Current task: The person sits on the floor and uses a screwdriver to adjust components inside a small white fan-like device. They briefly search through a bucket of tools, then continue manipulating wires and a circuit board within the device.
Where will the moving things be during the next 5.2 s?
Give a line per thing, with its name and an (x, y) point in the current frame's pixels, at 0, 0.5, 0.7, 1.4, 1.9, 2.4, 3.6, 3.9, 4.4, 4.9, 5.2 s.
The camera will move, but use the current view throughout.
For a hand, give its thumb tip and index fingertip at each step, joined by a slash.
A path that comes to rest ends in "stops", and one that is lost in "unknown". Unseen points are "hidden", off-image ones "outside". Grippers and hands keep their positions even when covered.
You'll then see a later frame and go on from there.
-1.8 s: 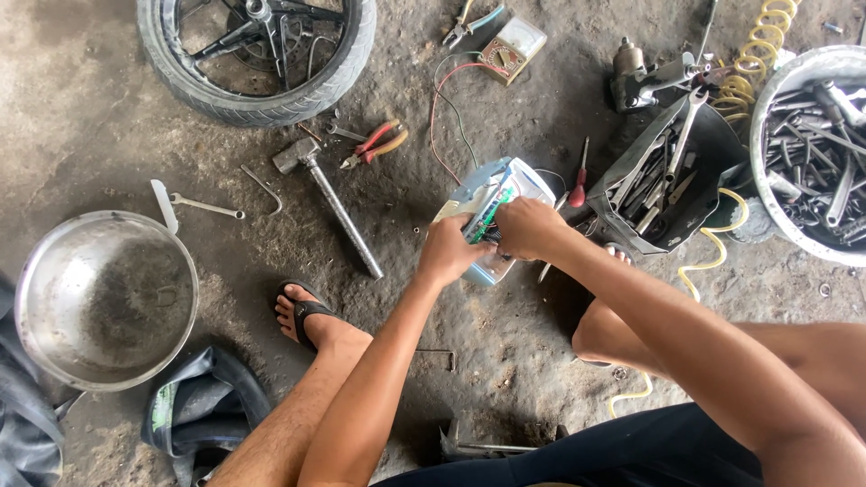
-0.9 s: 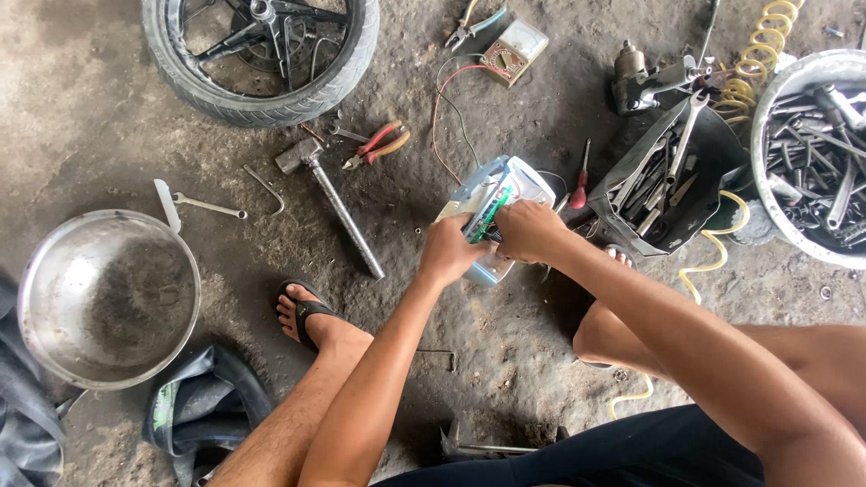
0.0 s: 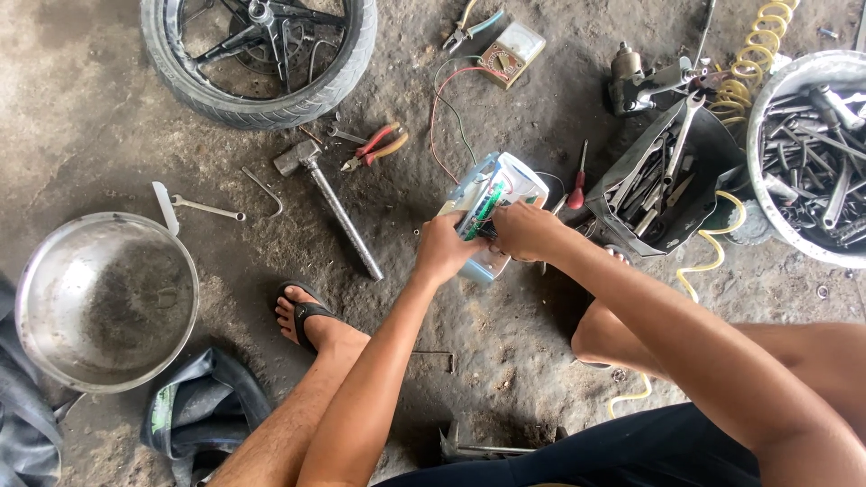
green circuit board strip: (483, 210) (489, 212) (488, 211) (488, 211) (490, 213) (493, 215) (486, 196) stops
small black-handled screwdriver: hidden hidden hidden hidden hidden hidden (486, 216) (504, 200) (481, 215) (482, 216) (504, 196)
left hand: (491, 245)/(478, 227) (493, 248)/(482, 227) (493, 245)/(480, 225) (493, 247)/(481, 226) (494, 249)/(482, 229) (500, 251)/(486, 231) (490, 229)/(472, 219) stops
right hand: (497, 246)/(509, 239) (496, 251)/(511, 237) (505, 245)/(522, 240) (502, 246)/(516, 234) (498, 252)/(511, 239) (507, 241)/(518, 234) (476, 226)/(486, 222) stops

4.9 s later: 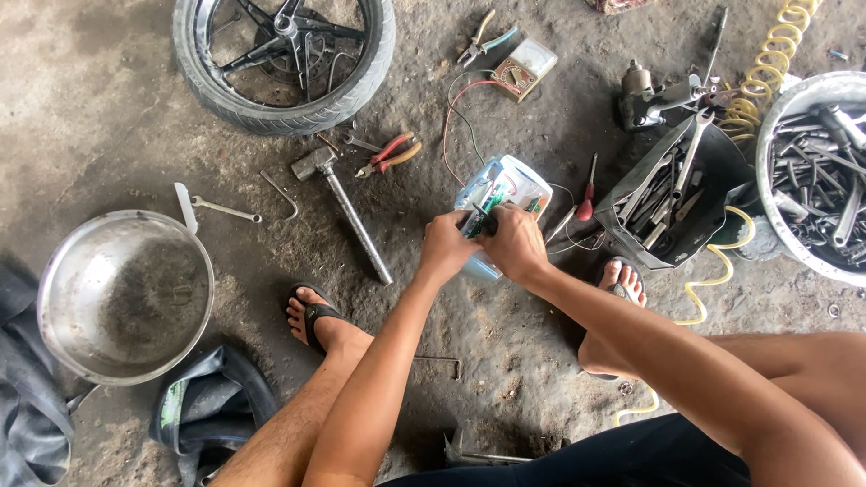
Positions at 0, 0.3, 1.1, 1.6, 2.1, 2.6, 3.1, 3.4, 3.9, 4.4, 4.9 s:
small black-handled screwdriver: (490, 225) (513, 206) (486, 223) (488, 222) (486, 222) (487, 220) (484, 221) (507, 202) (488, 221) hidden hidden
right hand: (481, 238)/(491, 229) (479, 237)/(489, 229) (479, 236)/(488, 228) (479, 235)/(488, 228) (478, 234)/(489, 228) (477, 234)/(489, 225) (476, 235)/(487, 225) (482, 229)/(486, 225) (477, 234)/(488, 225) (510, 237)/(523, 236) (502, 235)/(518, 235)

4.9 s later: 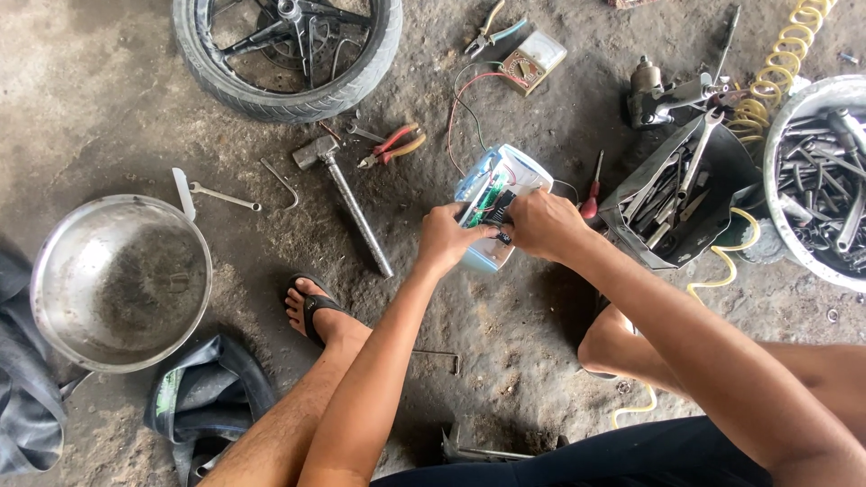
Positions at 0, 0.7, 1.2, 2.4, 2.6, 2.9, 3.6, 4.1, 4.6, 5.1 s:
black rectangular battery: (502, 210) (503, 209) (506, 214) (505, 231) (504, 230) (506, 231) hidden hidden hidden hidden
green circuit board strip: (487, 200) (488, 200) (492, 201) (501, 211) (502, 210) (504, 210) (499, 208) (504, 198) (504, 200) (503, 193)
left hand: (502, 232)/(477, 214) (499, 233)/(479, 214) (503, 240)/(484, 218) (510, 246)/(494, 222) (509, 246)/(494, 222) (511, 246)/(494, 222) (507, 241)/(492, 221) stops
right hand: (507, 231)/(522, 232) (505, 232)/(511, 229) (509, 225)/(515, 225) (515, 253)/(527, 231) (513, 251)/(527, 235) (512, 247)/(529, 233) (504, 239)/(515, 228) (492, 230)/(498, 228) (491, 233)/(499, 222) (490, 231)/(498, 219)

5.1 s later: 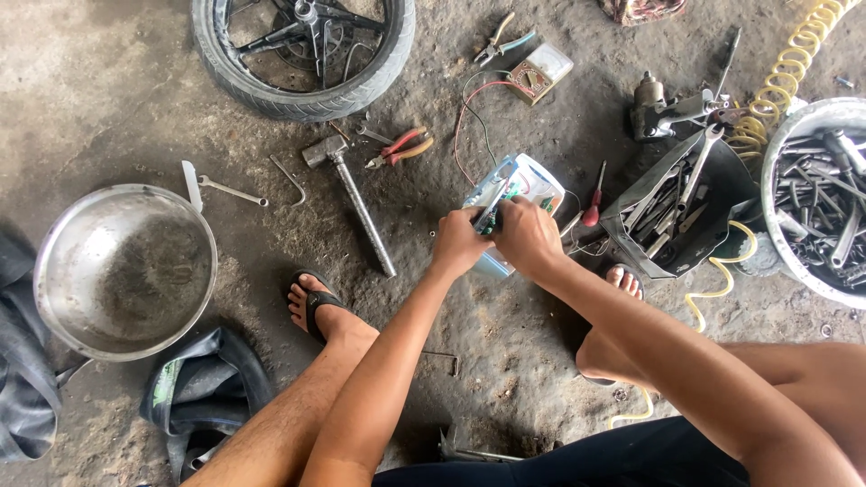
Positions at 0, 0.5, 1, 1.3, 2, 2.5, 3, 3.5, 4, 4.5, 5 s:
small white and blue fan: (511, 211) (490, 205) (489, 208) (489, 212) (485, 212) (476, 211) (472, 210) (473, 211) (480, 215) (488, 217) (496, 232)
black rectangular battery: hidden (495, 212) (492, 215) (491, 220) (482, 223) (488, 205) (515, 185) (540, 175) (555, 163) (560, 153) (567, 154)
green circuit board strip: (509, 196) (476, 193) (471, 200) (466, 210) (468, 210) (461, 205) (470, 196) (483, 191) (506, 186) (515, 182) (531, 188)
small black-handled screwdriver: hidden (575, 173) (545, 217) hidden hidden hidden hidden hidden hidden hidden hidden
left hand: (501, 237)/(492, 220) (487, 232)/(470, 214) (488, 233)/(470, 225) (472, 208)/(468, 218) (452, 198)/(451, 233) (441, 199)/(451, 222) (453, 202)/(455, 207) (451, 200)/(454, 206) (471, 220)/(463, 214) (474, 222)/(464, 215) (480, 238)/(475, 225)
right hand: (495, 234)/(502, 222) (562, 178)/(574, 183) (534, 222)/(547, 228) (543, 227)/(570, 218) (481, 246)/(495, 188) (482, 216)/(485, 202) (529, 157)/(517, 170) (574, 143)/(534, 156) (592, 140)/(539, 147) (608, 128)/(542, 139) (613, 127)/(549, 142)

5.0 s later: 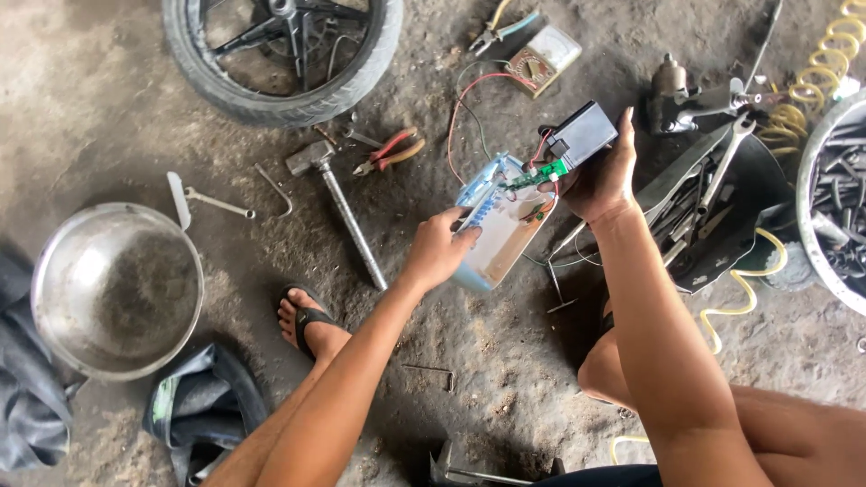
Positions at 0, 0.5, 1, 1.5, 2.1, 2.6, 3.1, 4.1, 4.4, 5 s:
small white and blue fan: (499, 225) (488, 231) (475, 231) (483, 227) (495, 215) (492, 213) (490, 214) (498, 216) (499, 218) (514, 202)
black rectangular battery: (580, 137) (572, 153) (552, 173) (544, 184) (543, 196) (545, 187) (545, 188) (553, 194) (548, 197) (554, 210)
green circuit board strip: (539, 176) (534, 193) (529, 207) (530, 214) (529, 221) (532, 211) (533, 214) (524, 219) (523, 221) (538, 239)
light blue plastic base cover: (482, 180) (483, 178) (486, 177) (485, 167) (514, 149) (510, 148) (508, 150) (515, 152) (513, 155) (538, 152)
left hand: (482, 233)/(478, 217) (479, 234)/(468, 215) (478, 236)/(466, 217) (487, 237)/(478, 216) (505, 238)/(498, 205) (506, 243)/(495, 208) (506, 245)/(492, 209) (506, 242)/(491, 208) (505, 242)/(492, 209) (522, 221)/(516, 182)
right hand: (635, 103)/(561, 122) (616, 131)/(563, 141) (585, 158)/(532, 165) (571, 172)/(536, 173) (574, 182)/(530, 190) (577, 176)/(539, 179) (575, 178)/(544, 180) (577, 177)/(535, 182) (572, 180)/(535, 186) (580, 197)/(539, 202)

